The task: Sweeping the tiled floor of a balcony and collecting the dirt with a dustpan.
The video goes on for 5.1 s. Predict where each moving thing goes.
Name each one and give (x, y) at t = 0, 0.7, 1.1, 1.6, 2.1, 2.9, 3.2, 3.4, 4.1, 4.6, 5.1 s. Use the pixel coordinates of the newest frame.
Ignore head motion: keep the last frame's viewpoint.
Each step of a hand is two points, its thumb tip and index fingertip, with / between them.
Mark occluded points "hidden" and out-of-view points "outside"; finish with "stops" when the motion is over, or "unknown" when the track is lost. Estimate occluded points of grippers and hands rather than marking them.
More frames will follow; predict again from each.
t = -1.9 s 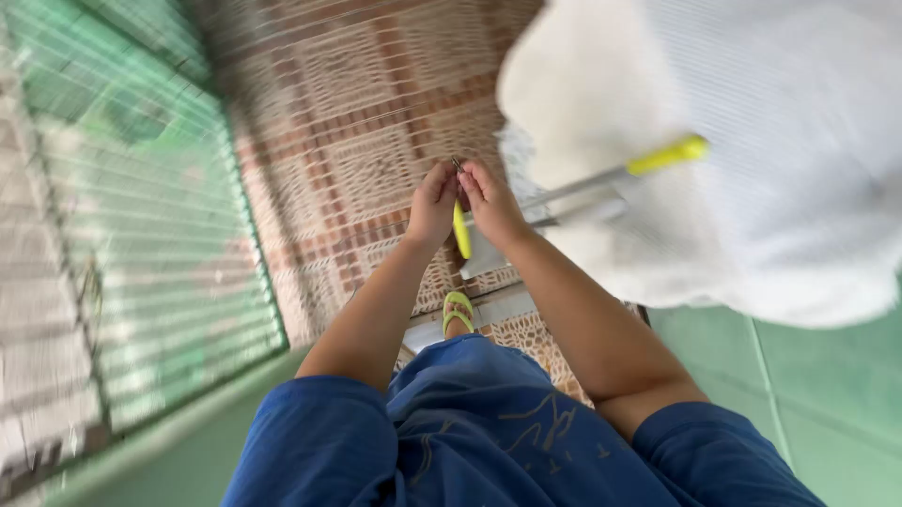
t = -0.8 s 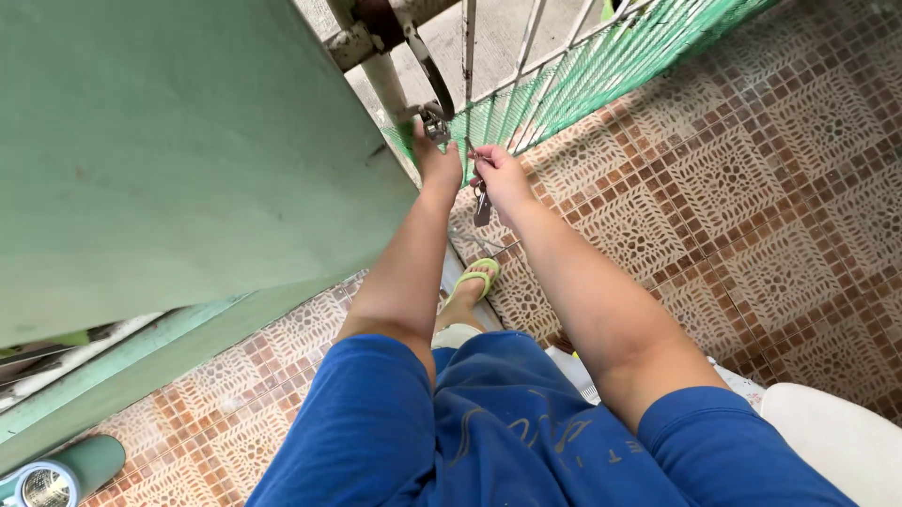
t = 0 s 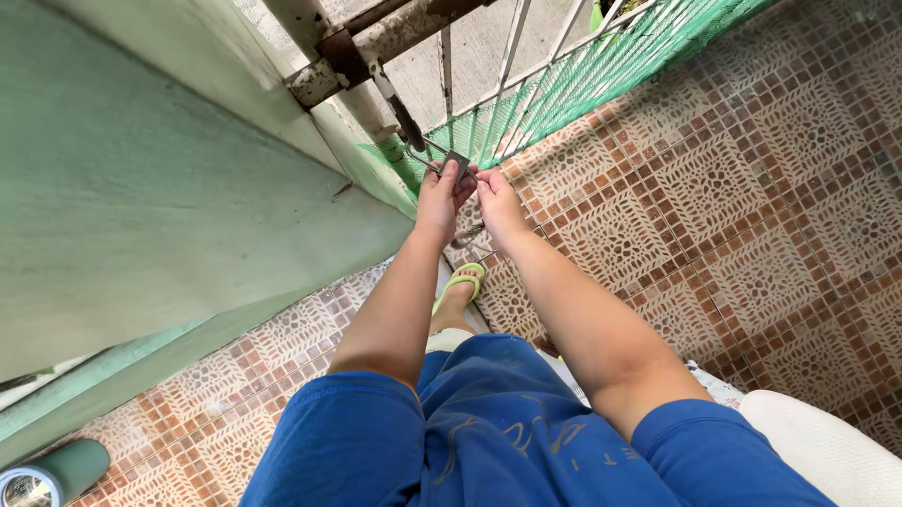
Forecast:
bunch of keys with dark fob: (472, 214) (467, 193) (466, 215) (470, 224) (462, 201) hidden hidden hidden hidden (394, 178) hidden
metal padlock: (452, 165) (445, 170) (444, 175) (446, 177) (447, 175) (420, 168) (422, 170) (431, 175) (418, 175) (418, 157) (502, 138)
left hand: (451, 161)/(458, 163) (445, 165)/(452, 170) (441, 166)/(451, 167) (440, 172)/(451, 172) (434, 168)/(456, 170) (435, 174)/(420, 160) (431, 174)/(417, 166) (443, 175)/(423, 180) (426, 178)/(398, 160) (432, 177)/(411, 149) (486, 164)/(480, 133)
right hand: (478, 182)/(471, 178) (473, 184)/(470, 175) (458, 194)/(466, 171) (456, 196)/(458, 195) (463, 206)/(463, 193) (429, 145)/(424, 125) (424, 135)/(421, 116) (424, 138)/(425, 127) (426, 142)/(424, 138) (437, 140)/(439, 133) (522, 109)/(522, 106)

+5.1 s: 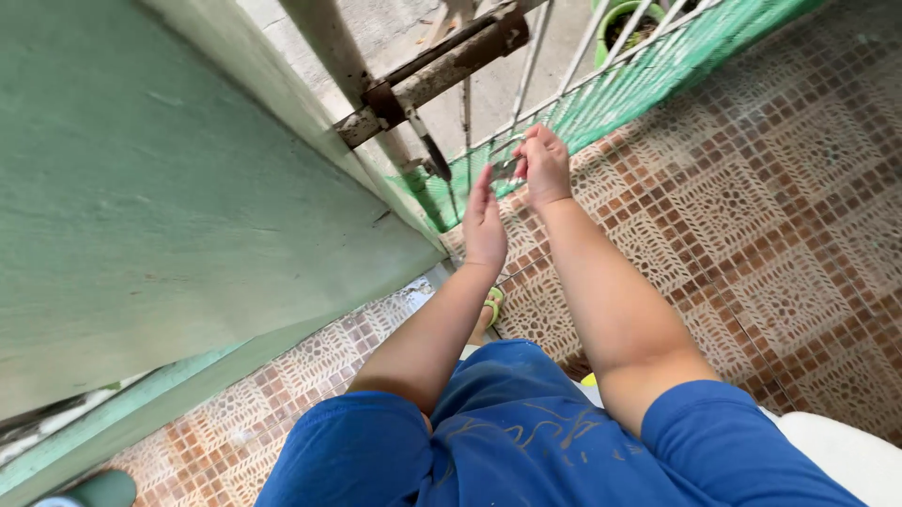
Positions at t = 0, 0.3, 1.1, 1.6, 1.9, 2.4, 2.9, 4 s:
metal padlock: (507, 169) (633, 33) (629, 10) outside outside hidden hidden hidden
yellow and grey broom: (589, 380) (589, 380) (589, 380) (589, 380) (589, 380) (589, 380) outside outside
white long-handled dustpan: hidden (624, 391) (624, 391) (624, 391) (624, 391) (624, 391) (753, 465) outside
left hand: (493, 194)/(487, 165) (594, 114)/(597, 62) (633, 29)/outside (670, 126)/(680, 113) (756, 273)/(764, 272) (789, 477)/(796, 481) outside outside
right hand: (526, 142)/(525, 140) (628, 38)/(627, 55) outside (692, 103)/(698, 83) (789, 257)/(791, 258) (810, 497)/(828, 497) outside (899, 401)/(889, 401)

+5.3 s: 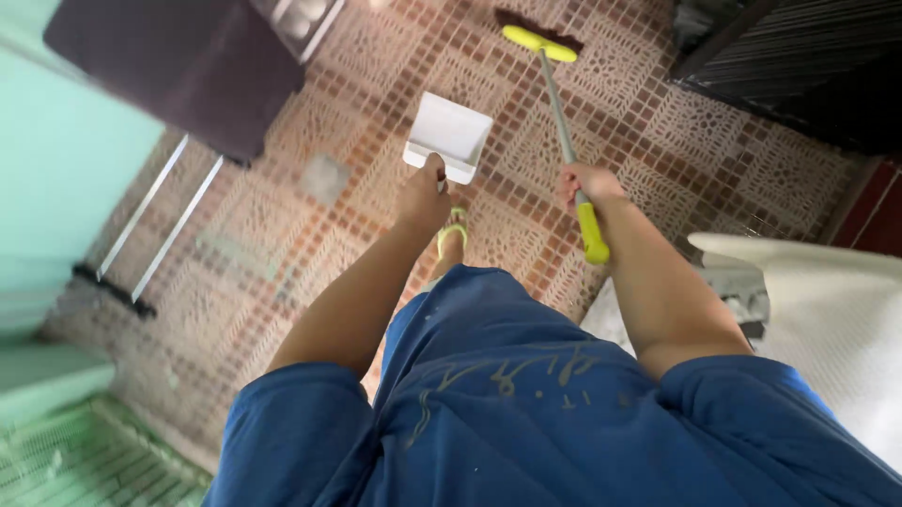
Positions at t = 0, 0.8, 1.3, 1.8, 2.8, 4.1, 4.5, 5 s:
yellow and grey broom: (561, 130) outside outside (600, 15) (620, 36) (852, 148) (839, 174) (755, 246)
white long-handled dustpan: (448, 138) outside outside outside outside (766, 73) (779, 105) (754, 124)
left hand: (442, 185)/(440, 176) outside outside outside outside (796, 28)/(808, 23) (816, 65)/(827, 65) (805, 80)/(811, 82)
right hand: (562, 168)/(571, 176) outside outside outside (655, 5)/(646, 4) (851, 123)/(852, 123) (859, 157)/(845, 161) (761, 230)/(756, 231)

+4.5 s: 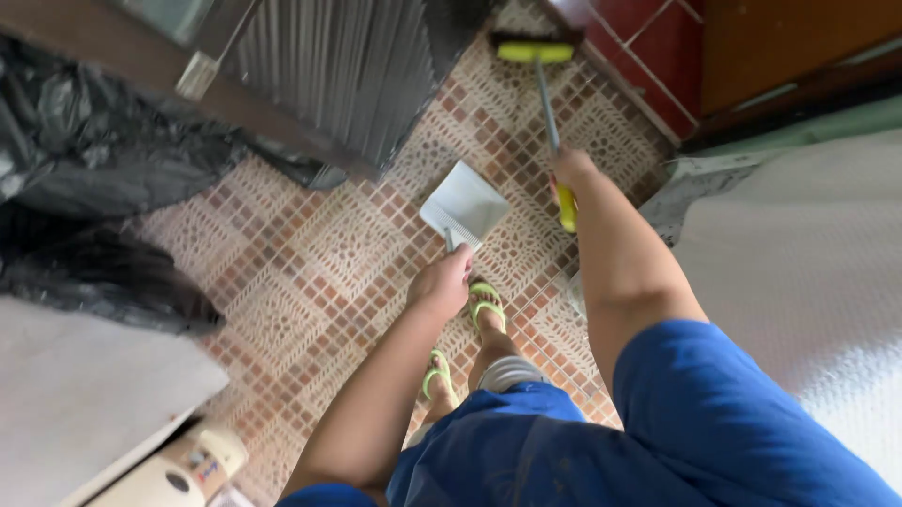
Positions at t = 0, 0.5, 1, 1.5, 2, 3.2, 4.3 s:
yellow and grey broom: (551, 127) (613, 257) (535, 394) (531, 281) (512, 326) (397, 368) (302, 408)
white long-handled dustpan: (465, 207) (488, 256) (453, 292) (378, 344) (371, 338) outside outside
left hand: (462, 277)/(465, 266) (476, 291)/(479, 284) (453, 314)/(456, 306) (365, 361)/(367, 350) (349, 365)/(349, 346) outside outside
right hand: (553, 155)/(548, 153) (608, 287)/(604, 280) (553, 421)/(546, 395) (529, 313)/(524, 318) (542, 354)/(544, 363) (431, 382)/(440, 382) (338, 412)/(349, 412)

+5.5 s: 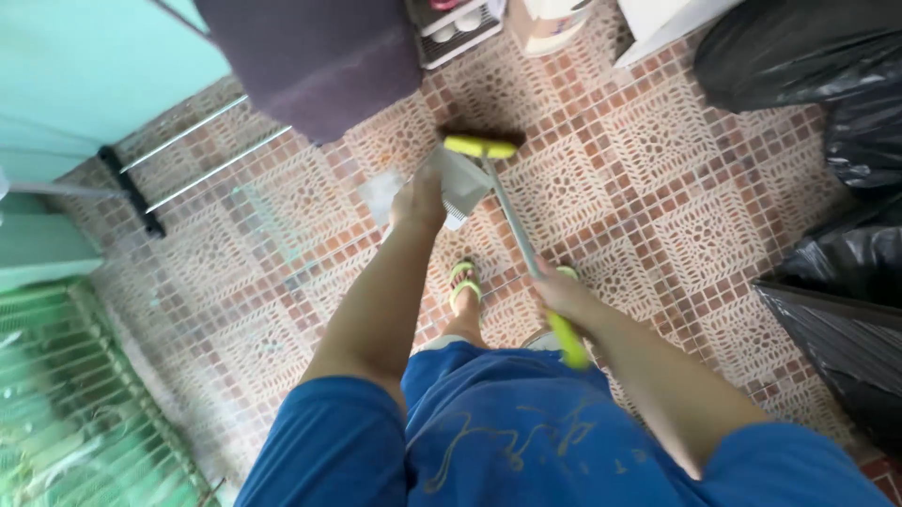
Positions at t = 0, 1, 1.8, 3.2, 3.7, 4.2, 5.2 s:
yellow and grey broom: (519, 237) (495, 305) (581, 287) outside outside outside (593, 479)
white long-handled dustpan: (457, 189) (424, 259) (445, 294) (453, 436) (452, 463) (390, 490) (452, 469)
left hand: (432, 194)/(434, 179) (386, 268)/(378, 243) (391, 318)/(396, 304) (394, 448)/(406, 436) (407, 471)/(420, 459) (343, 480)/(364, 471) (405, 475)/(412, 462)
right hand: (536, 279)/(532, 256) (525, 335)/(526, 324) (572, 322)/(573, 320) outside outside outside (556, 479)/(553, 479)

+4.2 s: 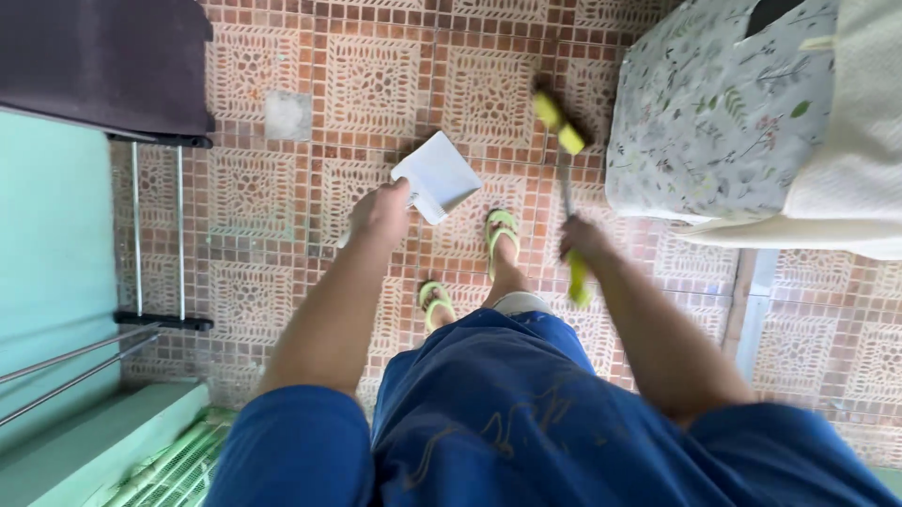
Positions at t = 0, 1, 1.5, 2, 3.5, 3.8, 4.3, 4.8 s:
yellow and grey broom: (567, 194) (590, 18) (569, 191) (486, 147) (230, 187) (216, 322) (86, 280) (166, 380)
white long-handled dustpan: (435, 177) (455, 108) (451, 141) (353, 242) (182, 343) (149, 390) (133, 418) (134, 420)
left hand: (396, 210)/(404, 190) (431, 155)/(425, 143) (423, 164)/(423, 151) (335, 275)/(331, 264) (186, 392)/(178, 389) (150, 426)/(142, 419) (141, 437)/(139, 429) (137, 431)/(135, 424)
right hand: (568, 220)/(565, 225) (572, 62)/(572, 68) (604, 211)/(593, 194) (494, 191)/(496, 194) (265, 209)/(266, 209) (250, 340)/(247, 326) (119, 284)/(121, 284) (203, 378)/(200, 367)

